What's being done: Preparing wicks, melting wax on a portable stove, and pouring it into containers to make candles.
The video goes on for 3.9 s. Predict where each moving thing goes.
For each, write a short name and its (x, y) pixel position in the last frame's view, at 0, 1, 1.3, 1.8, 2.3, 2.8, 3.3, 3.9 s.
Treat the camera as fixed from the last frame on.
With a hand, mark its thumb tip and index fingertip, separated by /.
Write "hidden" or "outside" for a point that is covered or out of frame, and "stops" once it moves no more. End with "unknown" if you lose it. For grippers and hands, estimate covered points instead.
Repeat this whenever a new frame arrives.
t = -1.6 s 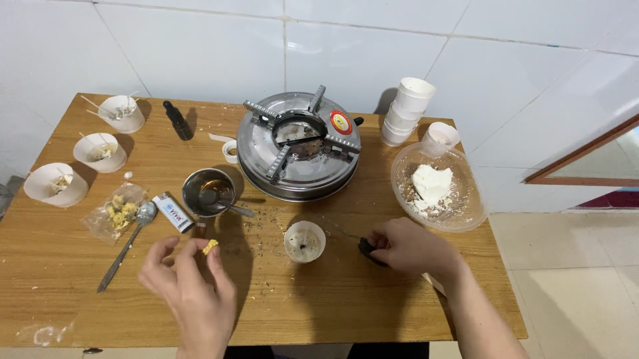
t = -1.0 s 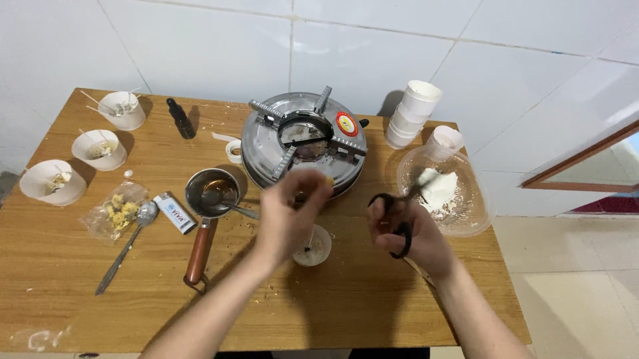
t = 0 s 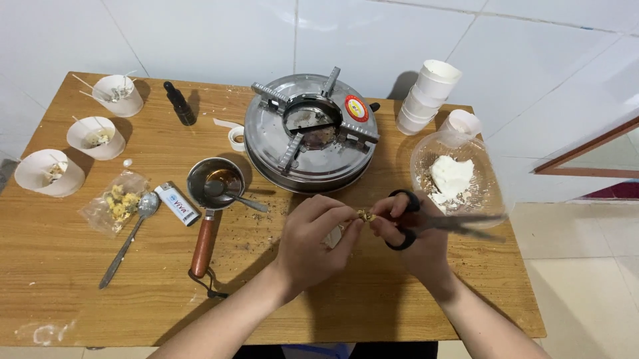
black-handled scissors: (427, 221) (410, 264) (402, 261) (417, 220) (405, 230) (404, 217) (354, 254) (345, 250)
small yellow dried flower: (365, 215) (363, 222) (362, 220) (367, 220) (366, 219) (330, 188) (298, 230) (303, 229)
left hand: (361, 216)/(360, 217) (359, 221)/(359, 223) (355, 216)/(358, 222) (360, 221)/(358, 222) (360, 221)/(363, 219) (322, 189)/(328, 188) (292, 239)/(294, 236) (295, 239)/(297, 236)
right hand: (374, 219)/(395, 215) (388, 243)/(387, 230) (382, 233)/(383, 230) (368, 230)/(389, 222) (367, 227)/(383, 221) (371, 232)/(383, 215) (347, 292)/(393, 269) (339, 287)/(385, 268)

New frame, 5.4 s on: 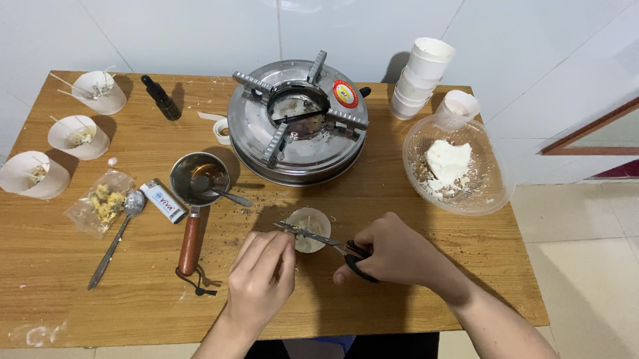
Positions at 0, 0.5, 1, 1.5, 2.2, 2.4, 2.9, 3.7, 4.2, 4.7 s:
small yellow dried flower: (297, 232) (298, 234) (288, 230) (288, 231) (289, 229) (283, 232) (279, 230) (291, 229) stops
left hand: (289, 240)/(292, 237) (289, 240)/(294, 238) (287, 239)/(279, 245) (288, 238)/(277, 252) (286, 238)/(277, 255) (283, 239)/(274, 253) (281, 239)/(272, 251) (287, 238)/(280, 253) stops
right hand: (334, 281)/(379, 266) (336, 282)/(386, 266) (338, 281)/(384, 266) (334, 281)/(385, 262) (337, 275)/(391, 255) (335, 283)/(388, 261) (332, 280)/(384, 261) (341, 276)/(397, 254) (338, 280)/(387, 267) (341, 279)/(389, 266)

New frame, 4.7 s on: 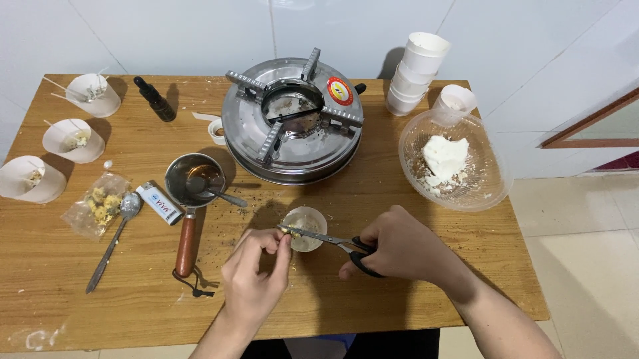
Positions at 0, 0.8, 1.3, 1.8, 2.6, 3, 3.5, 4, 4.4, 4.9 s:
black-handled scissors: (339, 242) (338, 240) (339, 239) (338, 241) (341, 243) (340, 241) (345, 233) (366, 195) (380, 190) (367, 195)
small yellow dried flower: (288, 231) (290, 232) (289, 231) (288, 231) (287, 232) (286, 232) (288, 231) (283, 231) (279, 221) (293, 196)
left hand: (285, 236)/(278, 252) (286, 238)/(281, 254) (286, 239)/(280, 252) (286, 238)/(279, 253) (285, 238)/(279, 253) (285, 238)/(280, 252) (282, 238)/(277, 254) (280, 237)/(278, 255) (278, 230)/(280, 233) (290, 202)/(293, 208)
right hand: (338, 277)/(386, 264) (337, 280)/(382, 263) (337, 279)/(386, 262) (337, 278)/(386, 263) (339, 280)/(391, 261) (338, 279)/(388, 263) (343, 269)/(395, 250) (354, 225)/(380, 218) (388, 210)/(411, 218) (385, 224)/(392, 205)

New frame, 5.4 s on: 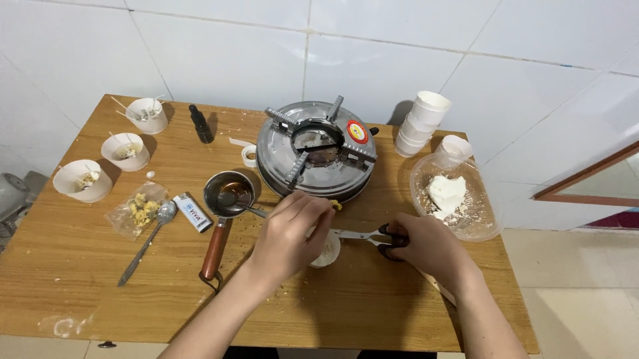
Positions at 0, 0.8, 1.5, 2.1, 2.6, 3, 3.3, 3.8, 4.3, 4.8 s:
small yellow dried flower: (335, 204) (342, 210) (333, 206) (330, 206) (334, 212) (360, 207) (374, 204) (364, 227) (357, 227) (357, 227)
left hand: (330, 207)/(335, 211) (339, 214)/(340, 218) (327, 210)/(326, 216) (326, 210)/(329, 213) (331, 211)/(330, 218) (336, 218)/(332, 214) (332, 217)/(332, 213) (301, 199)/(281, 177) (338, 278)/(309, 242) (334, 270)/(301, 230)
right hand: (390, 256)/(391, 234) (378, 243)/(380, 227) (354, 283)/(333, 246) (397, 213)/(416, 134) (336, 231)/(327, 199) (349, 210)/(345, 200) (360, 210)/(362, 200) (366, 234)/(370, 217) (370, 215)/(370, 204) (367, 217)/(367, 206)

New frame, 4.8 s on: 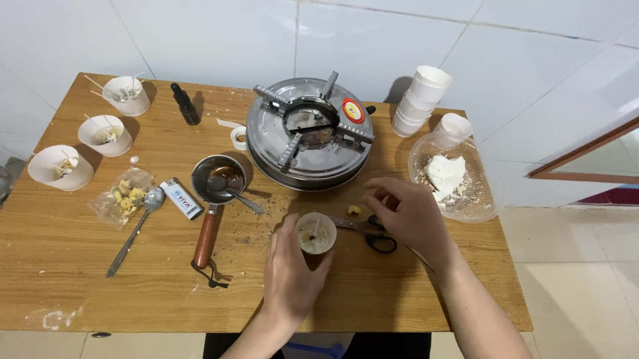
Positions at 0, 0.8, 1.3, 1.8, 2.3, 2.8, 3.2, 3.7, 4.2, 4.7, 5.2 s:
white paper cup with wax and wick: (316, 234) (217, 179) (168, 123) stops
white Viva lighter: (181, 198) (181, 198) (181, 198) (181, 198) (181, 198) (185, 198) (268, 223) (446, 175) (390, 105) (382, 99) (387, 100)
left hand: (331, 254)/(297, 215) (245, 200)/(188, 161) (186, 137)/(140, 107) (193, 140)/(145, 110) (175, 182)/(155, 195) (197, 217)/(181, 231) (277, 257)/(279, 253) (388, 272)/(401, 227) (380, 281)/(352, 271) (377, 276)/(351, 272) (375, 271)/(348, 259)
right hand: (365, 200)/(365, 189) (366, 203)/(365, 193) (368, 201)/(366, 187) (366, 200)/(368, 187) (361, 222)/(363, 217) (363, 217)/(362, 210) (363, 247)/(353, 218) (418, 182)/(423, 179) (385, 115)/(381, 118) (376, 113)/(373, 114) (384, 117)/(380, 118)

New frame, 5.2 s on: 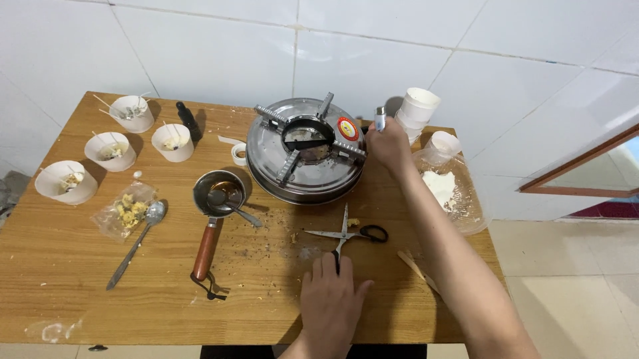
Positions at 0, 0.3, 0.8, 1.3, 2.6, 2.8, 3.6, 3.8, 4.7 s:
white Viva lighter: (380, 120) (404, 134) (372, 247) (393, 248) (380, 213) (382, 217) (389, 220) (383, 221) (384, 227)
left hand: (370, 283)/(345, 271) (340, 273)/(325, 257) (345, 277)/(320, 266) (344, 260)/(348, 269) (332, 248)/(332, 262) (335, 249)/(332, 263) (340, 252)/(338, 267) (341, 254)/(343, 268) (330, 261)/(331, 262)
right hand: (377, 134)/(374, 136) (387, 139)/(382, 154) (361, 276)/(372, 265) (368, 258)/(360, 251) (379, 206)/(367, 221) (380, 198)/(383, 232) (391, 200)/(388, 235) (382, 207)/(383, 234) (384, 208)/(385, 239)

